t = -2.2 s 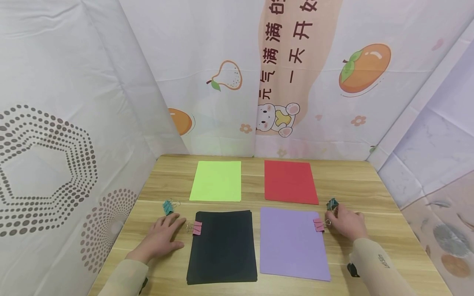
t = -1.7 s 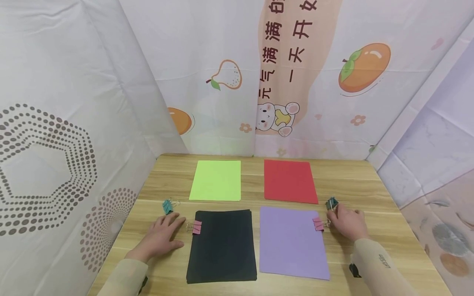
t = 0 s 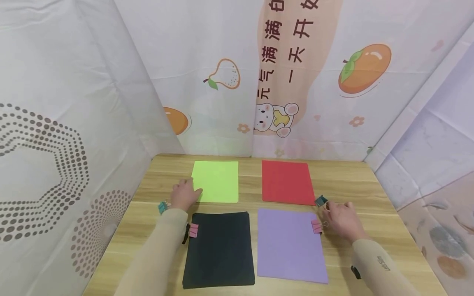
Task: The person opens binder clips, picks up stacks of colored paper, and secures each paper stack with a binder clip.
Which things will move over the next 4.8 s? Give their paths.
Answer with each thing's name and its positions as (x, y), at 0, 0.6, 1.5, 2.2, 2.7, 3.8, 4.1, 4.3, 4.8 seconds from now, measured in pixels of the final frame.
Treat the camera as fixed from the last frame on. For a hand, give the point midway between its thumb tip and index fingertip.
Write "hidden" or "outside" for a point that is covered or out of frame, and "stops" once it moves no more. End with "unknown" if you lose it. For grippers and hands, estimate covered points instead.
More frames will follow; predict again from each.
teal binder clip: (321, 201) (319, 201) (317, 203) (316, 202) (315, 204) (312, 203) (308, 201) (305, 200) (299, 197)
left hand: (192, 185) (198, 189) (193, 198) (193, 198) (194, 198) (182, 190) (183, 183) (182, 180) (191, 179)
right hand: (326, 214) (325, 213) (325, 216) (322, 216) (321, 216) (318, 215) (314, 212) (312, 211) (307, 209)

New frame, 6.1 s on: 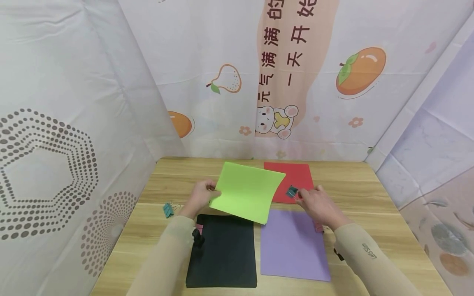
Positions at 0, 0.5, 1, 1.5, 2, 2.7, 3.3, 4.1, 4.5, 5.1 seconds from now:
teal binder clip: (292, 192) (290, 190) (289, 191) (289, 192) (288, 192) (284, 195) (281, 192) (264, 173) (258, 173) (253, 174)
lime green paper stack: (247, 192) (250, 195) (251, 198) (251, 200) (250, 201) (252, 202) (250, 200) (238, 184) (236, 182) (231, 183)
left hand: (217, 193) (220, 195) (221, 196) (219, 198) (219, 199) (222, 200) (220, 199) (212, 192) (209, 190) (207, 189)
right hand: (299, 203) (297, 202) (295, 202) (295, 203) (294, 204) (289, 205) (286, 197) (293, 200) (301, 203) (311, 208)

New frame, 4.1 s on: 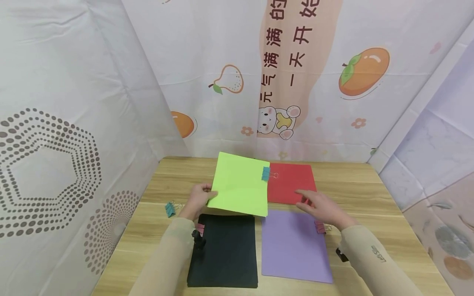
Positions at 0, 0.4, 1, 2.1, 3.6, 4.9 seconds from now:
teal binder clip: (266, 173) (260, 173) (255, 175) stops
left hand: (214, 192) (211, 189) (208, 189) (200, 186) (190, 187) (176, 202)
right hand: (295, 201) (303, 204) (313, 208) (324, 212) (332, 221) (331, 221)

